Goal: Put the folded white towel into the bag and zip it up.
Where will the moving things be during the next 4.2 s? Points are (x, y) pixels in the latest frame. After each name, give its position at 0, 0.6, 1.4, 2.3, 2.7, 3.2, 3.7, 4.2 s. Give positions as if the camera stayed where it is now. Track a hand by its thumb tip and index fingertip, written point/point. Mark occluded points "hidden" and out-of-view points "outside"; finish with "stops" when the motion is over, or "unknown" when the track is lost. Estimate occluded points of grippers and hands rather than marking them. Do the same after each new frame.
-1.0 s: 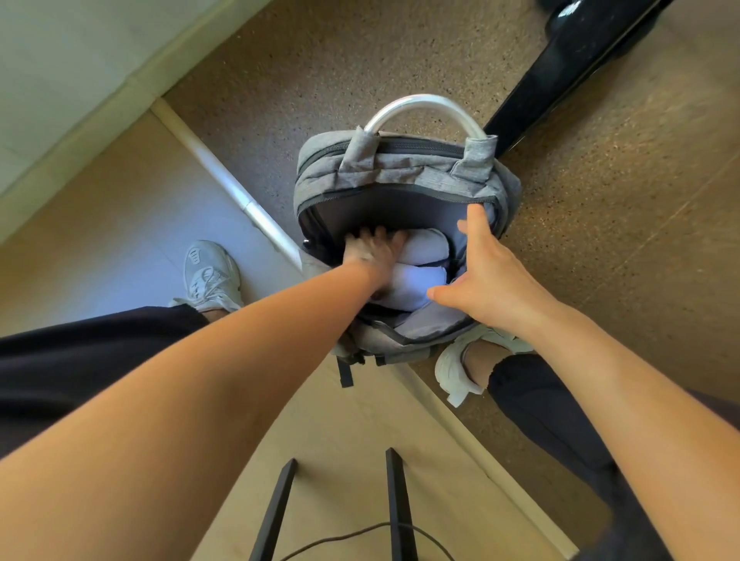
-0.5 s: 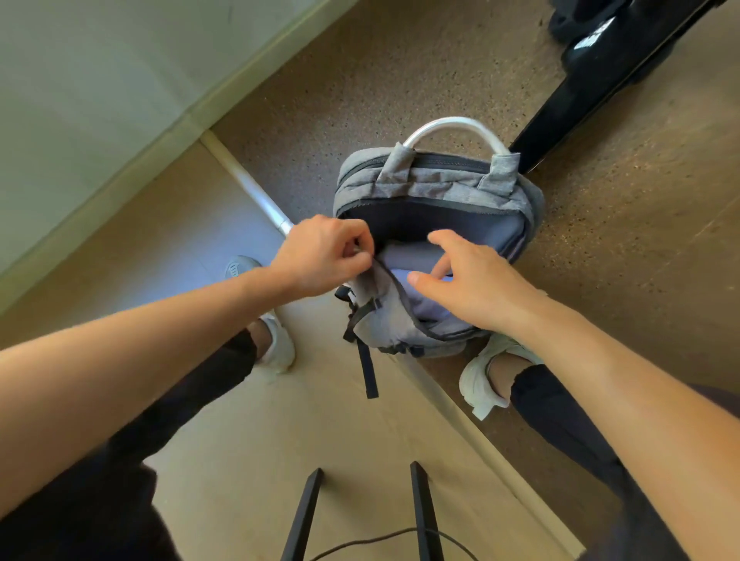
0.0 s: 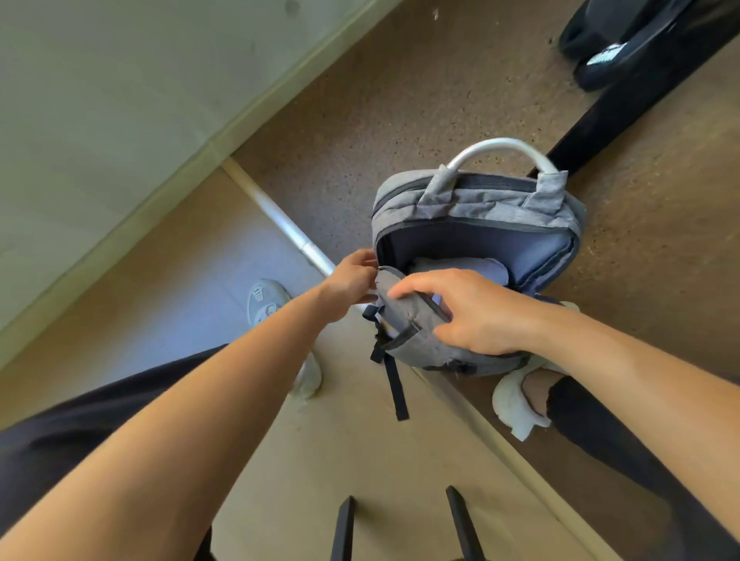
gray backpack with silver handle: (472, 264) (469, 250) (474, 257) (467, 251) (481, 258) (476, 259) (463, 250) (478, 252)
left hand: (373, 276)/(385, 263) (363, 263)/(363, 270) (392, 237)/(385, 252) (377, 238)/(361, 234) (468, 220)/(435, 203) (521, 244)/(517, 224) (518, 225)/(506, 222) (493, 237)/(502, 217)
right hand: (439, 324)/(389, 291) (454, 265)/(421, 260) (390, 246)/(378, 211) (473, 198)/(463, 199) (566, 224)/(571, 237) (567, 238)/(571, 252) (559, 275)/(565, 290) (582, 295)/(586, 309)

